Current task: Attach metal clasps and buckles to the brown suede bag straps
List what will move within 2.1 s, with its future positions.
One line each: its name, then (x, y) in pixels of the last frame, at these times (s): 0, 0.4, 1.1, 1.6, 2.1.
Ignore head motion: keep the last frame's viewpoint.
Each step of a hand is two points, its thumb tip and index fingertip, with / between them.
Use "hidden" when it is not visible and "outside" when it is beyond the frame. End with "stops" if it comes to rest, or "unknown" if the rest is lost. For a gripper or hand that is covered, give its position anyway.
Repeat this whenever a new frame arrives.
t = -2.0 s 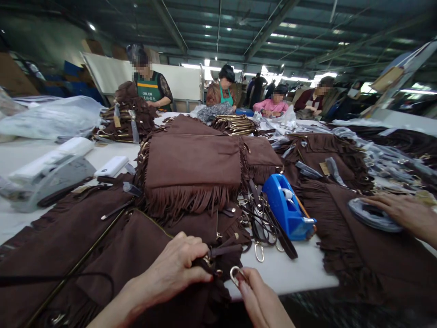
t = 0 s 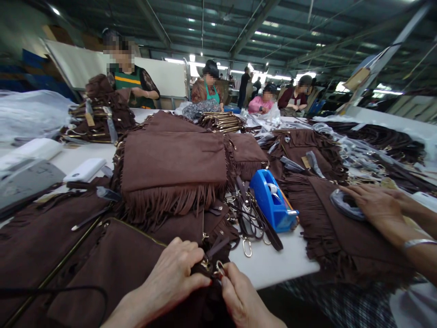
brown suede fringed bag: (123, 273) (124, 275) (137, 275) (140, 276) (142, 288)
gold metal clasp: (221, 269) (218, 267) (221, 258) (222, 260) (228, 265)
left hand: (204, 276)/(197, 275) (207, 270)/(198, 274) (211, 256)/(208, 265) (216, 255)/(208, 265) (219, 254)/(215, 268)
right hand: (221, 274)/(220, 283) (221, 275)/(217, 279) (223, 267)/(216, 269) (224, 269)/(216, 270) (225, 268)/(218, 277)

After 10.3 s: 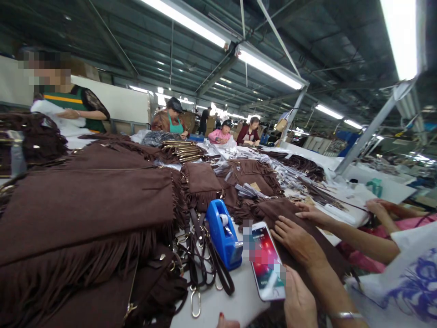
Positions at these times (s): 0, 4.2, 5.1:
right hand: (281, 239)/(269, 231) outside outside

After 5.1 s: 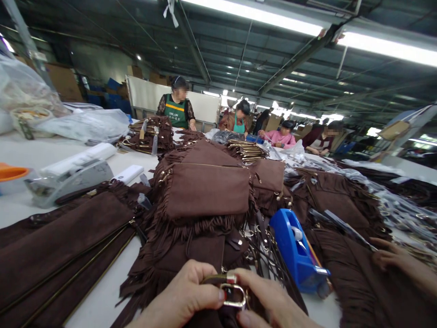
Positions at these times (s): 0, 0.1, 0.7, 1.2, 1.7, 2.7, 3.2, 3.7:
gold metal clasp: (234, 296) (234, 296) (228, 276) (257, 264) (242, 283) (288, 295) (270, 281) (259, 277)
brown suede fringed bag: (213, 316) (217, 318) (221, 310) (203, 307) (207, 225) (207, 224) (199, 245) (196, 245)
left hand: (224, 297)/(219, 297) (225, 298)/(219, 298) (227, 311)/(226, 300) (207, 260)/(208, 253) (188, 205)/(189, 190) (243, 265)/(252, 256) (256, 304)/(262, 290) (246, 292)/(251, 295)
right hand: (242, 313)/(231, 279) (245, 312)/(230, 288) (240, 287)/(230, 287) (266, 273)/(256, 267) (246, 287)/(236, 281) (289, 300)/(281, 284) (279, 294)/(267, 275) (270, 291)/(262, 269)

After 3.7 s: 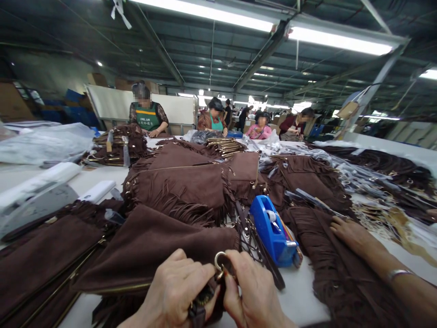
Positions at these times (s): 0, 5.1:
brown suede fringed bag: (157, 248) (181, 170)
left hand: (210, 281)/(215, 282) (173, 313)/(187, 291)

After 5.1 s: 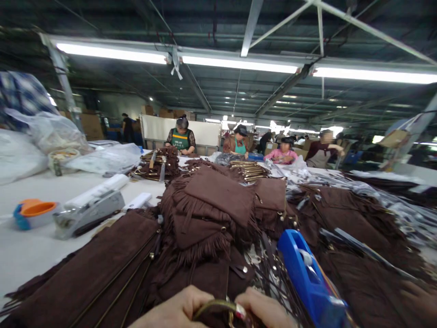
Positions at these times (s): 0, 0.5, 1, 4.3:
gold metal clasp: hidden hidden (240, 322) (276, 246)
brown suede fringed bag: (217, 318) outside outside (227, 265)

